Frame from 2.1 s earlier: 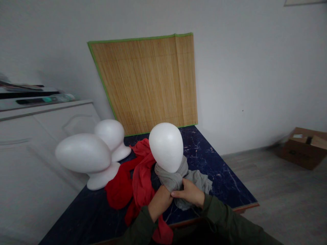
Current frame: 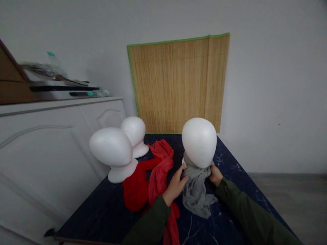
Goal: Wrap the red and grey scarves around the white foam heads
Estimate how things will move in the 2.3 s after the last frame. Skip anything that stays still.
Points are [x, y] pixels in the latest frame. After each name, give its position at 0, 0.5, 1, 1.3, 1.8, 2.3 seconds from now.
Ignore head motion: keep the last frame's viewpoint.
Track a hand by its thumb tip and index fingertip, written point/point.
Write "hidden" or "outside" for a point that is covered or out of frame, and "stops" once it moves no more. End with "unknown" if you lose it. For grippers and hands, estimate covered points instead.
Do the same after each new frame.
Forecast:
grey scarf: [196, 189] [200, 165] [202, 152] [205, 150] stops
coral red scarf: [160, 174] [160, 174] [156, 170] [163, 163] [184, 173] [197, 186]
deep red scarf: [136, 187] [136, 187] [136, 187] [136, 187] [136, 187] [141, 182]
white foam head: [199, 144] [206, 134] [212, 128] stops
left hand: [187, 178]/[185, 164] [192, 187]/[190, 172] [177, 173]/[173, 162] [163, 171]/[160, 165] [192, 195]/[197, 187] [165, 170]/[162, 167]

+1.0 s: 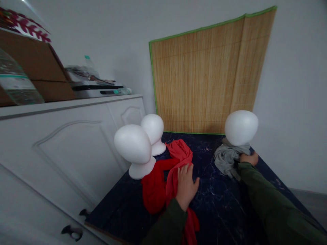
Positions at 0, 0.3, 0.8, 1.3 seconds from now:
coral red scarf: [175, 171] [181, 165] [206, 180] [222, 198]
deep red scarf: [154, 189] [154, 189] [154, 189] [161, 184]
left hand: [198, 179]/[193, 166] [182, 174]/[179, 166] [219, 210]/[224, 201] [184, 173]/[180, 168]
right hand: [244, 152]/[253, 151] [244, 157]/[253, 156] [223, 174]/[204, 180] [241, 178]/[233, 175]

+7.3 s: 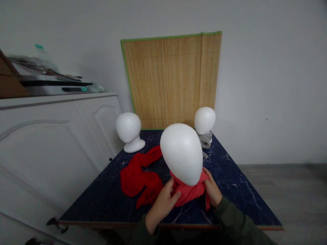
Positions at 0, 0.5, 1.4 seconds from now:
coral red scarf: [189, 191] [217, 150] [209, 152]
deep red scarf: [137, 177] [148, 178] [161, 176]
white foam head: [182, 154] [232, 131] [218, 131]
left hand: [181, 191]/[178, 174] [159, 159]/[156, 149] [164, 157]/[172, 157]
right hand: [201, 177]/[200, 168] [226, 158]/[225, 153] [184, 168]/[181, 164]

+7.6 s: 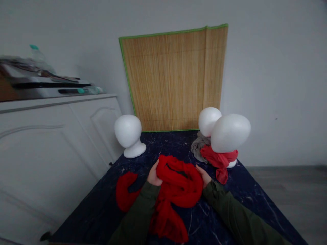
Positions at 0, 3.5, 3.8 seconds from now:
deep red scarf: [174, 187] outside outside
right hand: [194, 165]/[187, 167] [204, 243]/outside [209, 244]/outside

